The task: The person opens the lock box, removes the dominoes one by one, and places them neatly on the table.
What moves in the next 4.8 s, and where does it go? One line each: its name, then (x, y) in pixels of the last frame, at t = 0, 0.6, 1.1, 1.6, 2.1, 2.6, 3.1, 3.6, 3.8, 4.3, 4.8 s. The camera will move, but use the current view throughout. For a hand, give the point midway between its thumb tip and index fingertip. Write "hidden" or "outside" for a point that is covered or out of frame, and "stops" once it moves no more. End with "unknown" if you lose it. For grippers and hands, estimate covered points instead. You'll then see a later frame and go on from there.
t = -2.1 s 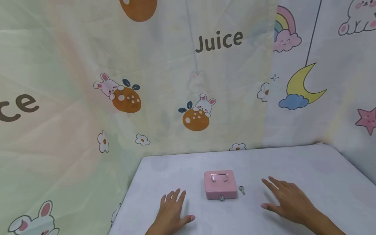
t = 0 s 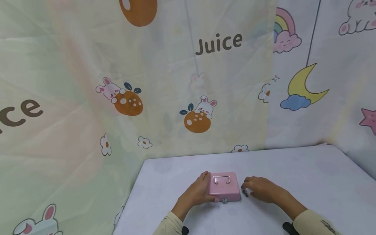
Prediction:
small silver keys on a ring: (245, 192) (245, 192) (246, 193) (246, 194) (246, 194) (248, 193) (251, 197) (247, 200) (243, 198) (236, 204) (233, 207)
right hand: (250, 196) (248, 197) (248, 195) (249, 195) (250, 196) (252, 196) (250, 196) (249, 198) (247, 201) (239, 208) (236, 213)

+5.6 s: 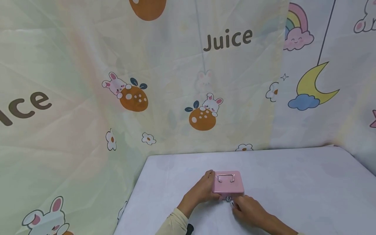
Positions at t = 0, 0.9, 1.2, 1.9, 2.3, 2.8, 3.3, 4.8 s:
right hand: (237, 211) (233, 209) (232, 210) (231, 209) (231, 208) (231, 208) (231, 210) (230, 207)

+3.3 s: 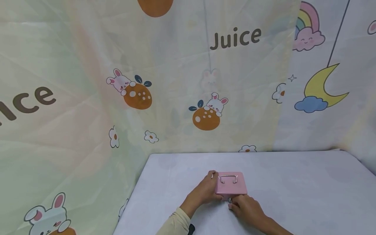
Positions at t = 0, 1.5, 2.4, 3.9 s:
right hand: (234, 212) (232, 209) (233, 209) (249, 203)

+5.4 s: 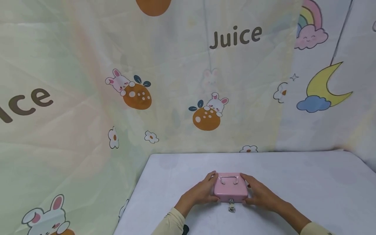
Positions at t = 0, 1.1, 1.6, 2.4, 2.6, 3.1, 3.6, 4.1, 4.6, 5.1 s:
left hand: (221, 188) (221, 186) (220, 185) (221, 180) (220, 178) (219, 173) (219, 167) (218, 164) stops
right hand: (243, 189) (243, 188) (243, 186) (242, 181) (242, 180) (242, 177) (241, 172) (243, 167) stops

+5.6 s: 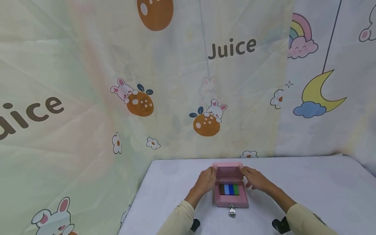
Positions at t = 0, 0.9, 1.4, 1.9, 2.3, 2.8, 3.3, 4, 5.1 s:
left hand: (217, 167) (219, 180) (220, 190) (226, 193) stops
right hand: (241, 169) (246, 180) (242, 189) (233, 193) (227, 194) (224, 194) (223, 193) (220, 195) (219, 196)

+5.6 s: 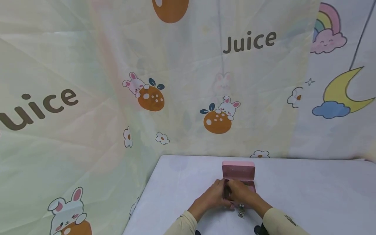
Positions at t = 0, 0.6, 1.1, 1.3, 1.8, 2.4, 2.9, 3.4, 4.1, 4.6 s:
brown domino: (227, 191) (227, 191) (227, 191) (227, 191) (227, 192) (227, 191) (227, 190) (230, 189) (237, 187) (244, 188)
right hand: (228, 194) (227, 194) (227, 194) (227, 194) (227, 195) (227, 195) (227, 194) (229, 193) (236, 190) (242, 191)

